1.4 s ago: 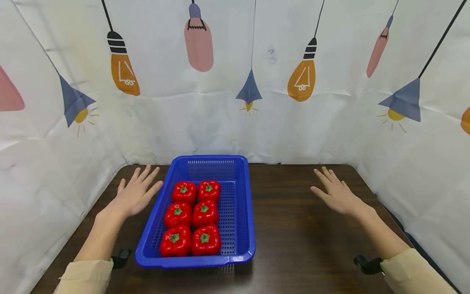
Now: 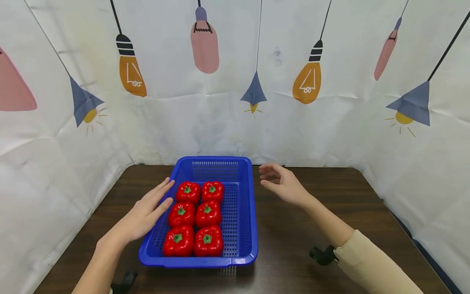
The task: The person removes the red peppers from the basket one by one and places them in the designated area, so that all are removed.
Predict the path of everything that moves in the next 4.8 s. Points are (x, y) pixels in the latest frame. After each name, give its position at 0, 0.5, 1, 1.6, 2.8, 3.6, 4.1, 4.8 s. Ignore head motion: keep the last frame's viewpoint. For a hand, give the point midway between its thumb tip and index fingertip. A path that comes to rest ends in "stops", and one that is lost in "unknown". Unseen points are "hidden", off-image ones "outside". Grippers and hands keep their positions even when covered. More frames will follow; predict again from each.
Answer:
red bell pepper: (213, 192) (213, 192) (213, 192) (213, 192) (213, 190) (219, 182) (226, 182) (248, 180)
left hand: (164, 193) (164, 202) (157, 217) (154, 231) (153, 235) stops
right hand: (253, 177) (230, 181) (213, 186) (207, 188) (207, 189) (213, 180) (221, 180) (242, 178)

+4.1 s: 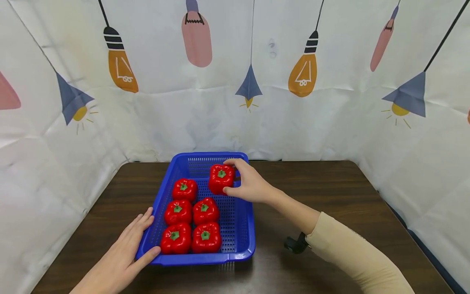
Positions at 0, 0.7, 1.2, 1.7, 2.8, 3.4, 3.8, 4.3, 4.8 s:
red bell pepper: (222, 179) (244, 176) (256, 176) (265, 179) (269, 182) (266, 185) stops
right hand: (216, 177) (238, 174) (253, 172) (263, 176) (266, 180) (263, 183) (263, 184) (263, 184) (265, 181)

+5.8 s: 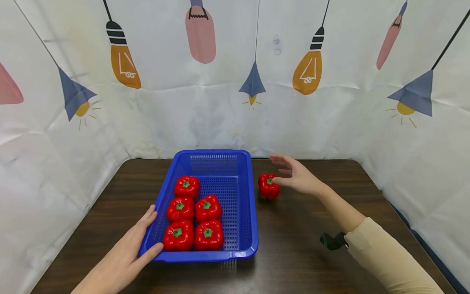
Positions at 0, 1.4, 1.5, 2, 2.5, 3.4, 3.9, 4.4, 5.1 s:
red bell pepper: (209, 209) (209, 209) (209, 209) (209, 209) (209, 209) (207, 207) (207, 207) (207, 200) (212, 195)
right hand: (264, 169) (221, 187) (219, 189) (204, 200) (202, 203) (198, 208) (199, 207) (199, 199) (205, 193)

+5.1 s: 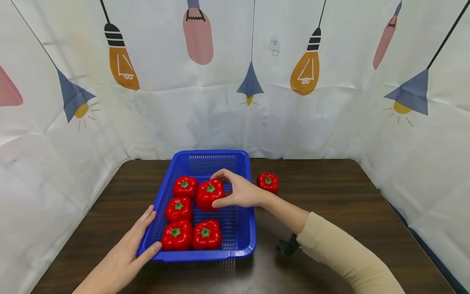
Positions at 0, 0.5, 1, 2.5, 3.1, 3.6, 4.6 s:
red bell pepper: (210, 195) (219, 190) (233, 186) (285, 179) (292, 179) (293, 179) (289, 184)
right hand: (204, 193) (212, 187) (227, 183) (284, 176) (292, 175) (293, 175) (288, 180)

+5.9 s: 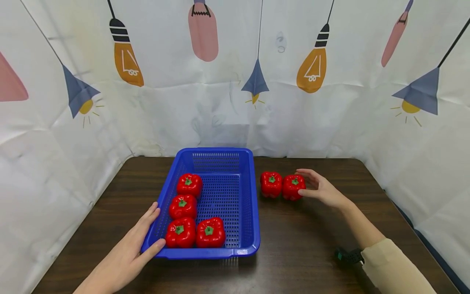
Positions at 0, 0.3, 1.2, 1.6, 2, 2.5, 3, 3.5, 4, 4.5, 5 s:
right hand: (293, 181) (297, 177) (283, 172) (265, 178) (248, 186) (231, 196) (216, 205) (205, 217) (200, 227) (198, 230) (197, 224)

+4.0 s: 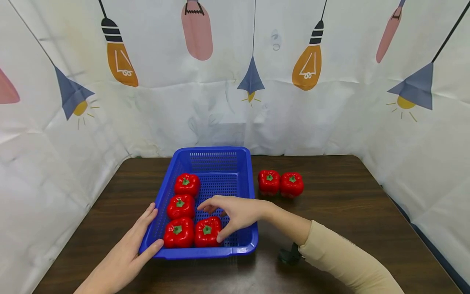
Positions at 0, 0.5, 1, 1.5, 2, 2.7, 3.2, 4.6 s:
red bell pepper: (209, 232) (208, 232) (204, 227) (204, 227) (203, 223) (209, 210) (219, 201) (262, 191)
right hand: (198, 227) (196, 230) (195, 224) (195, 227) (194, 226) (200, 213) (211, 202) (257, 191)

